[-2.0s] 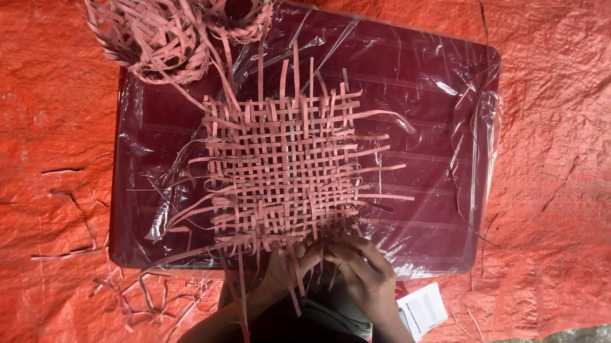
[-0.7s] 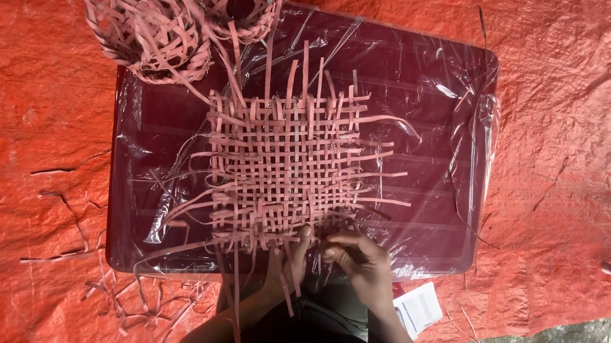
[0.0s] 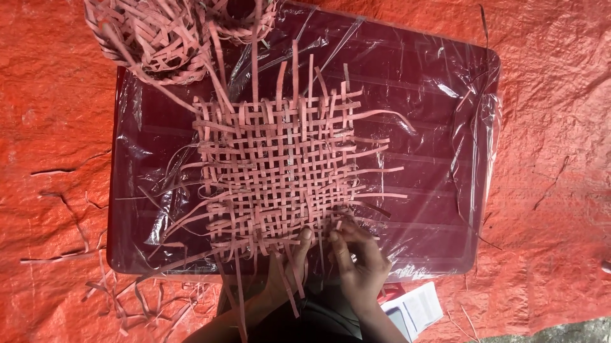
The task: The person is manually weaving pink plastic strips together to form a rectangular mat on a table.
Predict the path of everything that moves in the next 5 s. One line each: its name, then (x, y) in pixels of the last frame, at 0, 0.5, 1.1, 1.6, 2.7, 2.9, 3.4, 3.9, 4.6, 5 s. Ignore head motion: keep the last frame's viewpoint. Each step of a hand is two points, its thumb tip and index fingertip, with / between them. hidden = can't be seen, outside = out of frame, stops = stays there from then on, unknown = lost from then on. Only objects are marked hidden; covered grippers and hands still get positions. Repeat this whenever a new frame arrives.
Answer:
pink woven strip mat: (278, 171) (277, 171) (281, 172) (278, 173) (284, 175) (285, 176) (285, 177) (290, 176) (287, 172) (289, 168)
left hand: (295, 241)/(309, 232) (275, 239)/(309, 229) (308, 237)/(307, 232) (306, 238)/(308, 233) (308, 245)/(303, 233) (307, 244)/(307, 233) (305, 242)/(306, 233) (308, 243)/(312, 233) (291, 239)/(310, 228) (304, 239)/(313, 231)
right hand: (334, 236)/(342, 228) (330, 243)/(336, 240) (326, 247)/(330, 243) (322, 247)/(325, 242) (328, 248)/(326, 248) (324, 249)/(323, 246) (323, 246)/(322, 241) (321, 245)/(322, 239) (323, 252)/(335, 234) (324, 240)/(334, 227)

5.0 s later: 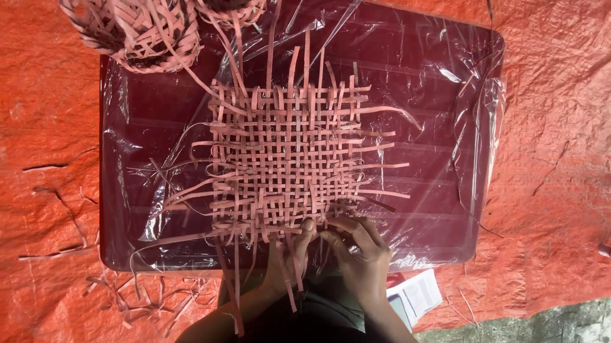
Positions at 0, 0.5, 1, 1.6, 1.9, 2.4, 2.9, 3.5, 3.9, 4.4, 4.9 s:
left hand: (302, 232)/(311, 224) (301, 226)/(300, 222) (306, 229)/(319, 224) (288, 240)/(323, 231) (294, 238)/(318, 231) (298, 234)/(315, 226) (302, 236)/(318, 229) (313, 232)/(322, 226) (292, 235)/(317, 225) stops
right hand: (322, 234)/(333, 221) (340, 262)/(338, 258) (337, 267)/(348, 248) (353, 237)/(353, 234) (343, 239)/(349, 233) (339, 242)/(340, 245) (339, 229)/(340, 235) (344, 234)/(342, 231) (342, 249)/(341, 242) (339, 245)/(341, 237) (333, 242)/(337, 241)

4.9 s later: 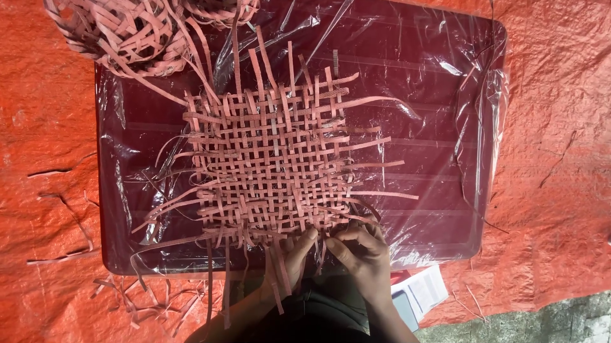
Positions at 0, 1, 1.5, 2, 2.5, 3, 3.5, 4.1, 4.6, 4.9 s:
left hand: (290, 241)/(309, 228) (289, 245)/(315, 232) (289, 247)/(314, 236) (290, 244)/(308, 231) (293, 241)/(315, 234) (287, 244)/(313, 233) (291, 238)/(312, 232) (314, 243)/(311, 231) (315, 234)/(317, 234) (319, 234)/(317, 234)
right hand: (328, 245)/(332, 243) (330, 242)/(329, 245) (329, 238)/(325, 236) (328, 242)/(327, 245) (327, 236)/(325, 237) (324, 240)/(332, 235) (365, 248)/(365, 243) (339, 259)/(342, 250) (345, 250)/(346, 246) (350, 244)/(350, 243)

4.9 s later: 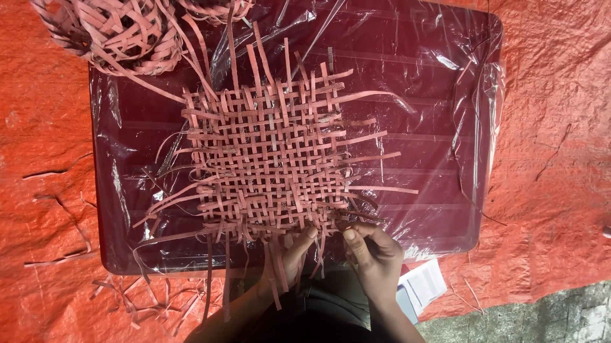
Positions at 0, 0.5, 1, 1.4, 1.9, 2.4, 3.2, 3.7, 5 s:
pink woven strip mat: (268, 159) (271, 160) (268, 159) (270, 160) (275, 162) (274, 161) (271, 159) (288, 162) (300, 160)
left hand: (316, 228)/(314, 228) (303, 233)/(312, 227) (318, 234)/(313, 227) (300, 236)/(312, 228) (296, 236)/(307, 228) (304, 231)/(318, 228) (286, 239)/(318, 227) (311, 233)/(324, 236) (291, 242)/(332, 235)
right hand: (347, 236)/(346, 236) (340, 235)/(343, 231) (347, 232)/(344, 239) (333, 235)/(336, 233) (336, 225)/(336, 230) (337, 228)/(345, 227) (349, 265)/(351, 258) (336, 258)/(334, 257) (374, 227)/(372, 221)

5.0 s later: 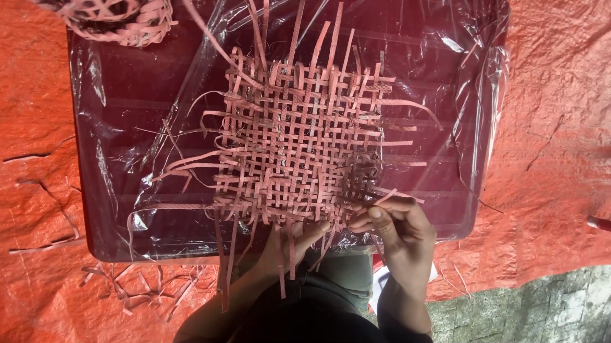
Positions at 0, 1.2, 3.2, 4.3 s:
pink woven strip mat: (298, 145) (294, 142) (324, 172) (323, 177)
left hand: (287, 229)/(329, 223) (295, 227)/(327, 223) (330, 276)/(337, 261) (325, 250)/(329, 255)
right hand: (375, 214)/(373, 208) (349, 226)/(350, 220) (374, 234)/(364, 231) (367, 247)/(371, 235)

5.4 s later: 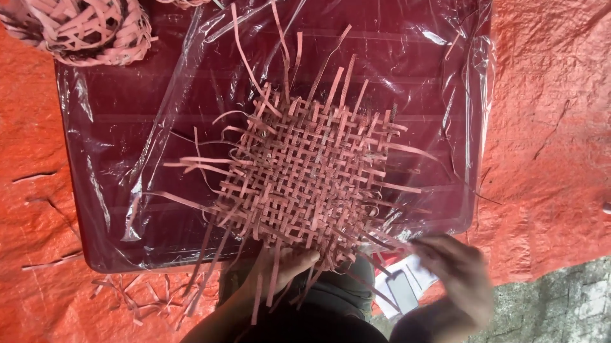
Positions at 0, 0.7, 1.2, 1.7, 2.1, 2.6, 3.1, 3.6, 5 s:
pink woven strip mat: (305, 179) (300, 176) (272, 153) (262, 158) (283, 161) (290, 158) (288, 157) (283, 160) (331, 192)
left hand: (313, 268)/(318, 258) (312, 259)/(315, 246) (289, 235)/(297, 231) (281, 230)/(296, 223) (295, 240)/(312, 233) (303, 244)/(319, 237) (297, 235)/(318, 233) (293, 241)/(311, 235) (295, 256)/(325, 257)
right hand: (418, 254)/(412, 242) (351, 215)/(358, 210) (394, 267)/(397, 261) (352, 272)/(349, 261) (339, 255)/(345, 246) (330, 238)/(335, 239) (333, 242)/(340, 229) (338, 260)/(348, 252) (381, 270)/(364, 243)

